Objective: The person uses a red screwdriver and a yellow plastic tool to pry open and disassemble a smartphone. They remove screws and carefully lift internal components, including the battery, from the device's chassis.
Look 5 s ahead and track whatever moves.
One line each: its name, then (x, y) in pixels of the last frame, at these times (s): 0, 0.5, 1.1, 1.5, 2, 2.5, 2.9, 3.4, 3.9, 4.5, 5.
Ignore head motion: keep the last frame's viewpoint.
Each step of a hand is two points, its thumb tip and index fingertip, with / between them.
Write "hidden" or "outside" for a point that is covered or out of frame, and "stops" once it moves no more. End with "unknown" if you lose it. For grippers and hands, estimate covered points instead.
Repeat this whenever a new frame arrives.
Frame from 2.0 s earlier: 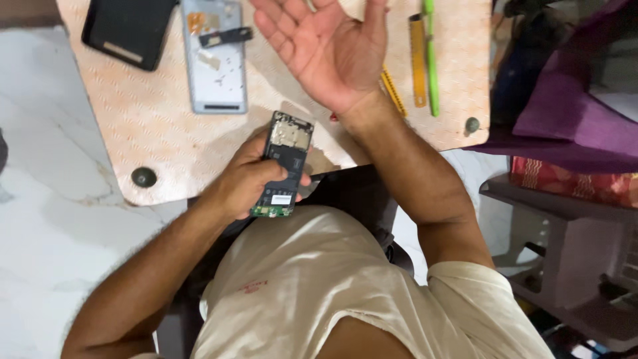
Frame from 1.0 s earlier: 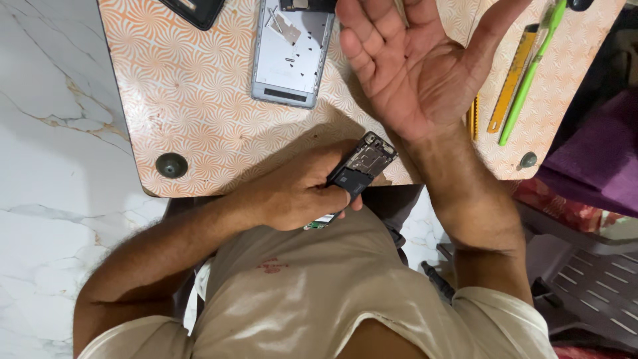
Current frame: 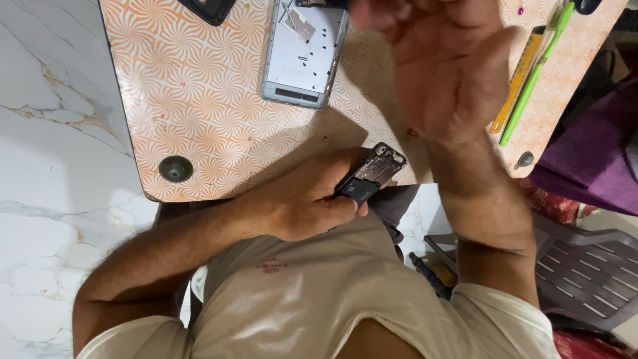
opened smartphone with exposed battery: (363, 183) (364, 182) (361, 180) (360, 179) (354, 178) (352, 170) (376, 134) (416, 81) (421, 74) (417, 74) (414, 74)
red screwdriver: (428, 112) (428, 112) (428, 112) (442, 93) (442, 116) (468, 129) (514, 111) (564, 43) (537, 66) (515, 73) (517, 96)
left hand: (351, 202)/(381, 186) (346, 203)/(379, 185) (345, 200)/(377, 178) (344, 201)/(378, 182) (344, 197)/(372, 181) (343, 187)/(370, 169) (371, 151)/(400, 120) (406, 101)/(456, 53) (407, 98)/(452, 62) (406, 96)/(448, 57) (404, 96)/(444, 62)
right hand: (519, 52)/outside (391, 61)/(396, 55) (437, 106)/(426, 92) (436, 112)/(427, 99) (439, 103)/(449, 100) (457, 113)/(474, 117) (496, 97)/(521, 104) (536, 49)/outside (516, 70)/(632, 47) (493, 88)/(607, 79) (492, 93)/(579, 100)

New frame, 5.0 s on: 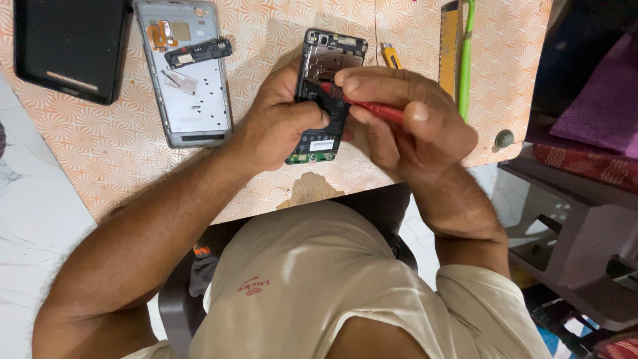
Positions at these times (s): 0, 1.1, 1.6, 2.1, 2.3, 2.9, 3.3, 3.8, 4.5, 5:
red screwdriver: (374, 107) (431, 50) (417, 58) (433, 47) (448, 43) (464, 43) (463, 44) (455, 46) (453, 50) (452, 53)
left hand: (322, 118)/(350, 77) (314, 123)/(352, 72) (313, 122)/(350, 71) (312, 126)/(350, 78) (312, 128)/(349, 80) (305, 127)/(345, 77) (306, 125)/(344, 73) (307, 121)/(346, 69) (308, 123)/(347, 73) (308, 126)/(348, 79)
right hand: (364, 106)/(404, 104) (423, 56)/(502, 23) (412, 63)/(488, 35) (432, 54)/(504, 25) (450, 47)/(520, 21) (469, 43)/(537, 11) (467, 39)/(529, 15) (465, 39)/(525, 19) (462, 42)/(517, 23) (464, 44)/(523, 16)

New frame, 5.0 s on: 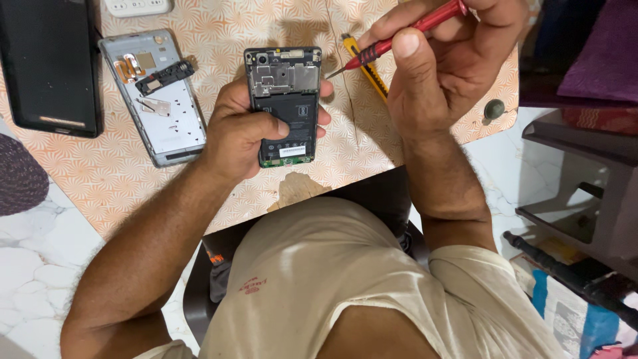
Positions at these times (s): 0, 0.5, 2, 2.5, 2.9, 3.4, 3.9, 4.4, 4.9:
opened smartphone with exposed battery: (285, 107) (287, 109) (298, 118) (295, 115) stops
red screwdriver: (397, 41) (404, 32) (413, 39) (410, 44) (389, 59) (367, 66) (360, 71) stops
left hand: (278, 135)/(310, 82) (278, 137)/(310, 82) (285, 145)/(323, 98) (283, 142)/(321, 97) (285, 140)/(320, 92) (286, 138)/(318, 88) (285, 137)/(317, 87) (285, 137)/(317, 90) (285, 134)/(315, 80)
right hand: (408, 29)/outside (414, 28)/outside (427, 39)/outside (420, 48)/outside (396, 65)/(462, 18) (374, 76)/(436, 43) (370, 80)/(421, 39) (372, 84)/(421, 38) (357, 87)/(398, 54)

